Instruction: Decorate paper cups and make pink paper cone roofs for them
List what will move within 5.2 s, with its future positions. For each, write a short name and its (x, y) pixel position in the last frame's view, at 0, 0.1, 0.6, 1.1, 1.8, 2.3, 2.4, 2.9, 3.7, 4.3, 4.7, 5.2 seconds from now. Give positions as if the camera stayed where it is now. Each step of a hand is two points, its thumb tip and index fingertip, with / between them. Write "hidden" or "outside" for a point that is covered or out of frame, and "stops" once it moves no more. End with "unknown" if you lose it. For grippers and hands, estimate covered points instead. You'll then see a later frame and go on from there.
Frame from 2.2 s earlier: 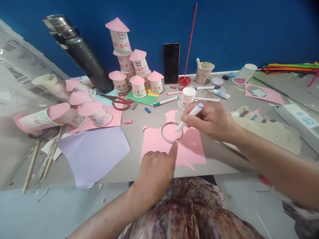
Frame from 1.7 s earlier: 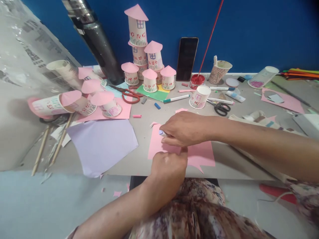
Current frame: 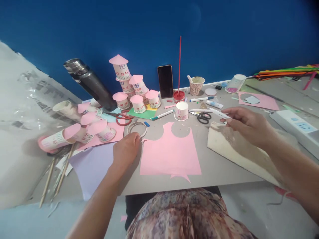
white marker pen: (219, 114) (222, 110) (210, 90) (208, 100) (203, 103) (188, 119) (189, 118) (189, 122) (208, 103) (207, 105) stops
blue marker cap: (147, 124) (147, 124) (147, 124) (147, 124) (157, 120) (168, 115) (170, 116) (175, 123) (200, 100) (198, 102) stops
pink paper sheet with curved cutouts: (170, 154) (170, 154) (170, 154) (170, 154) (170, 154) (170, 154) (170, 154) (170, 154) (170, 154) (165, 146) (167, 146) (168, 138)
black-handled scissors: (200, 116) (200, 116) (200, 116) (200, 116) (200, 116) (200, 116) (200, 116) (200, 116) (200, 116) (206, 109) (202, 109) (195, 120)
left hand: (137, 137)/(138, 139) (137, 138)/(138, 139) (149, 122)/(149, 126) (149, 117)/(150, 121) (142, 120)/(148, 122) (172, 114)/(170, 115) (173, 115)/(172, 117) (178, 121)/(176, 123) (149, 148)/(141, 153) (146, 147)/(137, 151) (142, 147)/(135, 137) (140, 122)/(133, 110)
right hand: (226, 119)/(222, 113) (227, 117)/(221, 112) (208, 93)/(210, 98) (206, 105)/(204, 105) (203, 106)/(201, 108) (193, 123)/(186, 125) (193, 123)/(186, 124) (191, 126)/(186, 129) (207, 110)/(207, 109) (206, 113)/(209, 117) (202, 115)/(202, 119) (196, 125)/(199, 134)

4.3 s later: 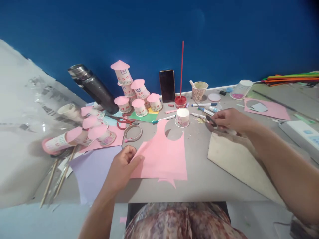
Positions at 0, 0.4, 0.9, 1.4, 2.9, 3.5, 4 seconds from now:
pink paper sheet with curved cutouts: (162, 155) (165, 158) (166, 150) (165, 149) (164, 152) (162, 147) (165, 149)
black-handled scissors: (208, 118) (202, 119) (193, 131) (195, 140) (197, 151) (192, 144) (198, 148)
left hand: (144, 155)/(135, 159) (138, 157)/(133, 145) (137, 132)/(132, 117) (138, 132)/(134, 121) (137, 132)/(134, 122) (139, 133)/(133, 122) (141, 134)/(133, 123)
right hand: (208, 121)/(211, 125) (203, 125)/(203, 129) (195, 138)/(198, 146) (188, 145)/(194, 156) (183, 152)/(182, 154) (184, 154)/(183, 155) (191, 154)/(198, 152)

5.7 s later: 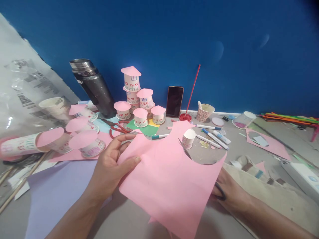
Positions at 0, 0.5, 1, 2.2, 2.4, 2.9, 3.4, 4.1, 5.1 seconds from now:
pink paper sheet with curved cutouts: (169, 179) (166, 176) (169, 179) (160, 185) (160, 188) (162, 189) (163, 191) (162, 192) (154, 178)
black-handled scissors: (217, 188) (204, 175) (216, 189) (195, 171) (194, 172) (195, 177) (195, 177) (195, 178) (197, 175)
left hand: (146, 153)/(136, 138) (146, 154)/(135, 137) (145, 154)/(134, 138) (138, 151)/(130, 137) (138, 151)/(129, 136) (139, 154)/(132, 140) (140, 154)/(134, 141) (140, 155)/(132, 141) (119, 138)/(125, 134)
right hand: (195, 192)/(209, 194) (195, 195)/(201, 190) (198, 189)/(213, 193) (198, 192)/(212, 194) (198, 191)/(211, 194) (198, 195)/(210, 195) (203, 195)/(204, 197) (194, 191)/(208, 195) (195, 186)/(208, 193)

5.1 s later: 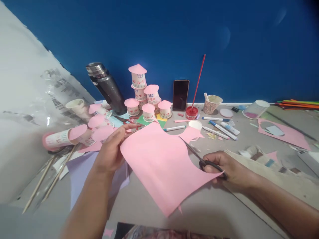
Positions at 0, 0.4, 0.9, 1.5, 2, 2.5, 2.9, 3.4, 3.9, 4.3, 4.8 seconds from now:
pink paper sheet with curved cutouts: (163, 163) (174, 151) (163, 148) (161, 148) (162, 149) (161, 150) (160, 152) (159, 155) stops
black-handled scissors: (202, 161) (208, 153) (204, 155) (204, 154) (204, 154) (204, 155) (204, 156) (203, 159) stops
left hand: (131, 129)/(136, 126) (148, 200)/(167, 164) (164, 155)/(162, 141) (165, 158)/(164, 149) (165, 159)/(164, 153) (164, 160)/(162, 153) (161, 159)/(159, 150) (156, 159)/(152, 145) (157, 160)/(152, 142) (158, 160)/(156, 147) (157, 161)/(155, 147)
right hand: (200, 169)/(213, 177) (207, 157)/(212, 167) (206, 159)/(209, 170) (206, 161)/(207, 171) (207, 162)/(207, 172) (207, 160)/(206, 170) (207, 162)/(208, 171) (206, 168)/(210, 175) (202, 168)/(209, 174) (208, 168)/(207, 175) (206, 168)/(207, 174)

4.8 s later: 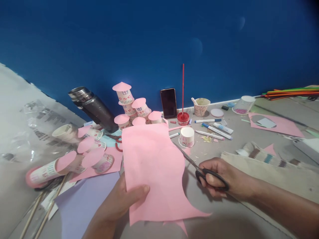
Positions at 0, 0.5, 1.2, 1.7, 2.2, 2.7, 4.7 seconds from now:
pink paper sheet with curved cutouts: (154, 174) (153, 173) (154, 175) (155, 177) (157, 180) (157, 180) hidden
black-handled scissors: (199, 169) (199, 169) (199, 170) (200, 171) (200, 172) (200, 173) (192, 179)
left hand: (150, 182)/(149, 163) (151, 182)/(148, 162) (150, 183)/(146, 158) (150, 185)/(148, 162) (151, 188)/(150, 165) (150, 188)/(152, 171) unknown
right hand: (202, 182)/(207, 186) (203, 180)/(206, 186) (202, 181)/(207, 186) (203, 185)/(208, 189) (202, 185)/(210, 189) (203, 187)/(210, 191) (191, 196)/(200, 196)

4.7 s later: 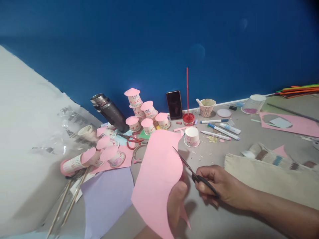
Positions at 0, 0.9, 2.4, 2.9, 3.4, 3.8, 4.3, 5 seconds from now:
pink paper sheet with curved cutouts: hidden (154, 168) (153, 165) (154, 164) (155, 164) (155, 163) (153, 160) (156, 157)
right hand: (191, 189)/(202, 191) (203, 180)/(200, 192) (203, 185)/(204, 193) (202, 185)/(204, 192) (205, 186)/(203, 193) (204, 184)/(204, 192) (205, 187)/(205, 192) (200, 190)/(206, 194)

